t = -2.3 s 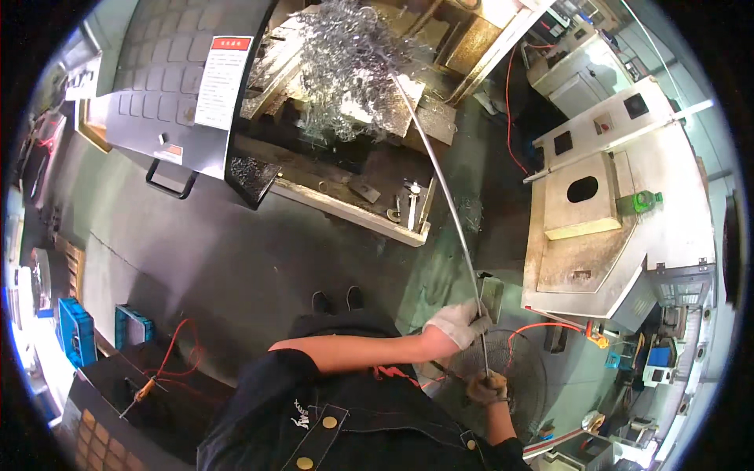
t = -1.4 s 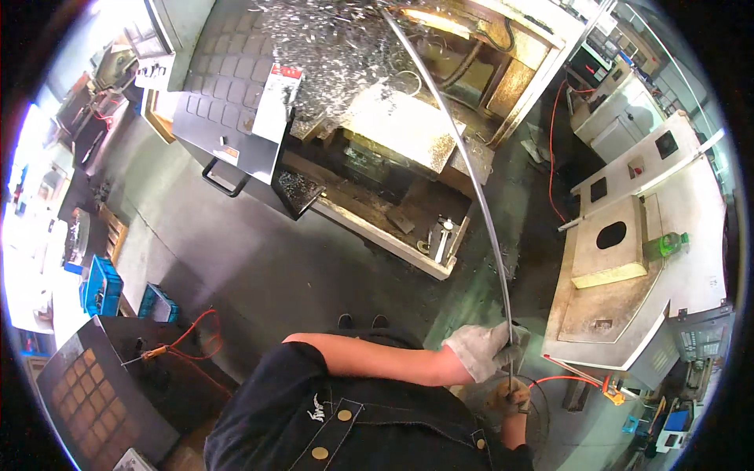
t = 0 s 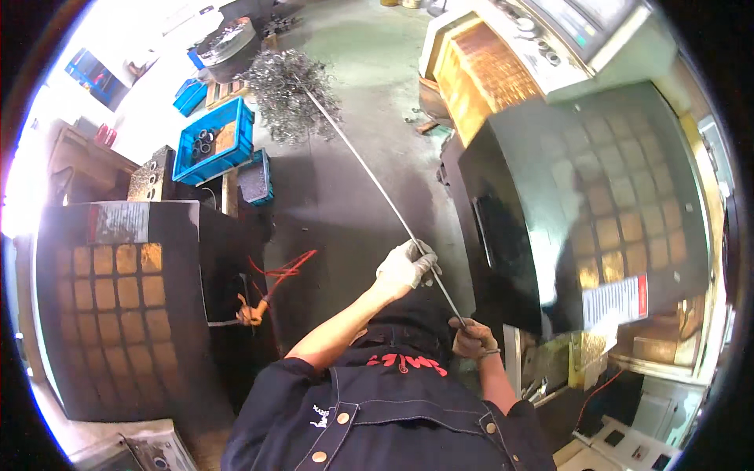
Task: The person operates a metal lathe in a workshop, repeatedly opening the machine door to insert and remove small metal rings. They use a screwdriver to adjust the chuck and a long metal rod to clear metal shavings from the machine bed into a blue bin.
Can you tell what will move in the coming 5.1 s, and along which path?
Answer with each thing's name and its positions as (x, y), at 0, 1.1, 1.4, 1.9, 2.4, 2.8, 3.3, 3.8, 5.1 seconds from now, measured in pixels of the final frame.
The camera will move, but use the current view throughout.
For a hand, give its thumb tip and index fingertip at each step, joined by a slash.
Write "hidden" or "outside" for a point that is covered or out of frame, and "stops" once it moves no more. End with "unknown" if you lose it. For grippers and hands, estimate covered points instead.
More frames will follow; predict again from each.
long hooked metal rod: (389, 203) (289, 85) (255, 101) (250, 115) (238, 115) (246, 107) (252, 99) (246, 103) (233, 99)
large tangle of metal shavings: (291, 94) (239, 96) (210, 142) (234, 165) (214, 170) (229, 160) (233, 157) (230, 160) (228, 170)
left hand: (432, 256)/(431, 258) (310, 89)/(311, 90) (278, 98)/(280, 100) (297, 139)/(298, 145) (360, 133)/(362, 138) (327, 124)/(329, 130) (285, 100)/(287, 102) (245, 113)/(250, 110) (222, 152)/(223, 147)
right hand: (472, 328)/(451, 323) (344, 83)/(337, 92) (304, 77)/(302, 85) (275, 96)/(275, 98) (263, 91)/(264, 92) (270, 80)/(270, 83) (269, 70)/(269, 74) (268, 71)/(268, 77) (237, 76)/(239, 76)

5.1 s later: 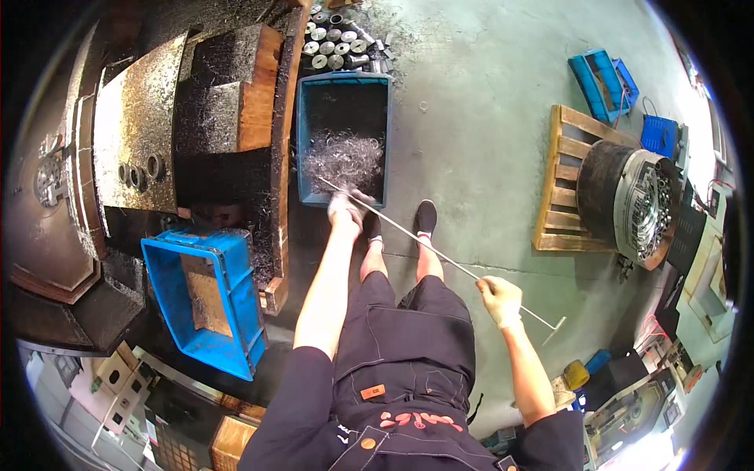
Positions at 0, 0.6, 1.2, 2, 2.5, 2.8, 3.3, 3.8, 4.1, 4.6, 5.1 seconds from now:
long hooked metal rod: (434, 250) (413, 213) (403, 327) (175, 353) (115, 354) (123, 361) (150, 394) (165, 405) (183, 407) (184, 408) (156, 404)
left hand: (340, 185)/(348, 189) (384, 193)/(396, 193) (358, 310)/(362, 312) (234, 356)/(238, 350) (234, 359)/(236, 356) (220, 341)/(222, 338) (192, 340)/(194, 337) (151, 329)/(153, 324) stops
right hand: (480, 284)/(484, 281) (476, 292)/(472, 294) (453, 350)/(446, 335) (198, 360)/(202, 355) (129, 351)/(133, 348) (125, 350)/(128, 347) (129, 370)/(133, 368) (157, 394)/(158, 393) (177, 398)/(179, 399) (178, 403)/(180, 401) (144, 395)/(146, 393)

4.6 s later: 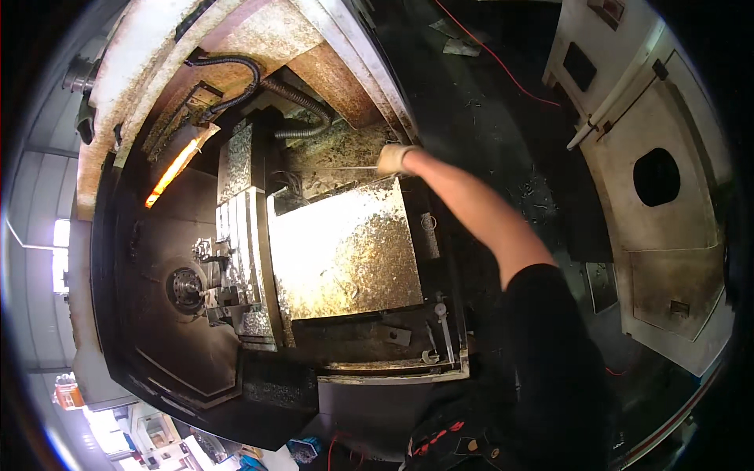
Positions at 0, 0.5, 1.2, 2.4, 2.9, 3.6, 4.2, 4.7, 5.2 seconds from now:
long hooked metal rod: (363, 167) (443, 159) (371, 176) (442, 191) (404, 190) (470, 214) (383, 206) (413, 211) (413, 208)
small clump of metal shavings: hidden hidden hidden (318, 167) (328, 180) (302, 143) (297, 170) (309, 194) (298, 184)
left hand: (396, 424)/(397, 422) (401, 425)/(401, 424) (405, 433)/(404, 431) (405, 415)/(404, 412) (403, 424)/(405, 420) (393, 373)/(393, 369) (402, 376)/(402, 369) (399, 387)/(399, 380) (395, 384)/(395, 378)
right hand: (388, 167)/(393, 165) (511, 168)/(508, 168) (408, 178)/(409, 181) (534, 217)/(525, 205) (463, 198)/(455, 201) (581, 343)/(562, 324) (455, 252)/(447, 240) (499, 211)/(485, 220) (504, 235)/(487, 239)

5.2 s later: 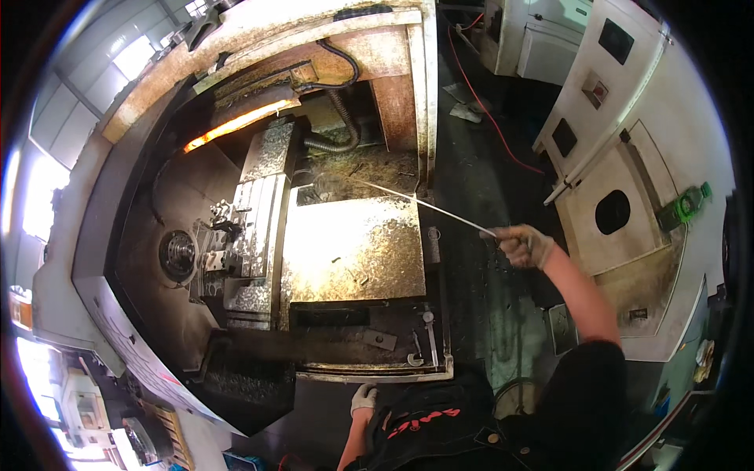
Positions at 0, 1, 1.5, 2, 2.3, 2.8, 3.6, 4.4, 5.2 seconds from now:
long hooked metal rod: (435, 208) (492, 279) (567, 258) (511, 285) (496, 269) (541, 277) (483, 362) (485, 377) (486, 367)
small clump of metal shavings: (333, 180) (373, 161) (510, 113) (483, 218) hidden hidden hidden hidden hidden
loose wisp of metal shavings: hidden hidden (427, 199) (427, 199) (430, 188) (463, 207) (470, 311) (460, 309) (469, 289)
left hand: (376, 390)/(375, 385) (488, 248)/(484, 245) (576, 265)/(570, 260) (515, 272)/(511, 267) (487, 256)/(483, 249) (525, 266)/(523, 262) (483, 352)/(481, 352) (479, 356)/(482, 357) (480, 335)/(482, 333)
right hand: (499, 233)/(486, 237) (550, 393)/(530, 382) (555, 429)/(545, 410) (534, 416)/(527, 404) (545, 356)/(545, 341) (601, 341)/(598, 326) (501, 412)/(504, 402) (511, 441)/(514, 427) (508, 451)/(512, 438)

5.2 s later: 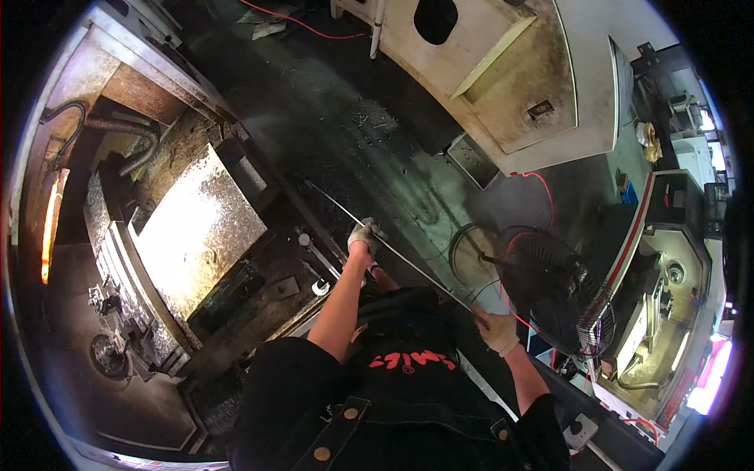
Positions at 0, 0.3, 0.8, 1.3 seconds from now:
long hooked metal rod: (395, 251) (391, 225) (328, 240) (341, 423)
left hand: (371, 222)/(372, 218) (408, 237)/(406, 231) (424, 312)/(427, 303) (341, 398)/(343, 389)
right hand: (479, 322)/(475, 307) (462, 322)/(461, 310) (462, 309)/(458, 302) (371, 280)/(363, 278)

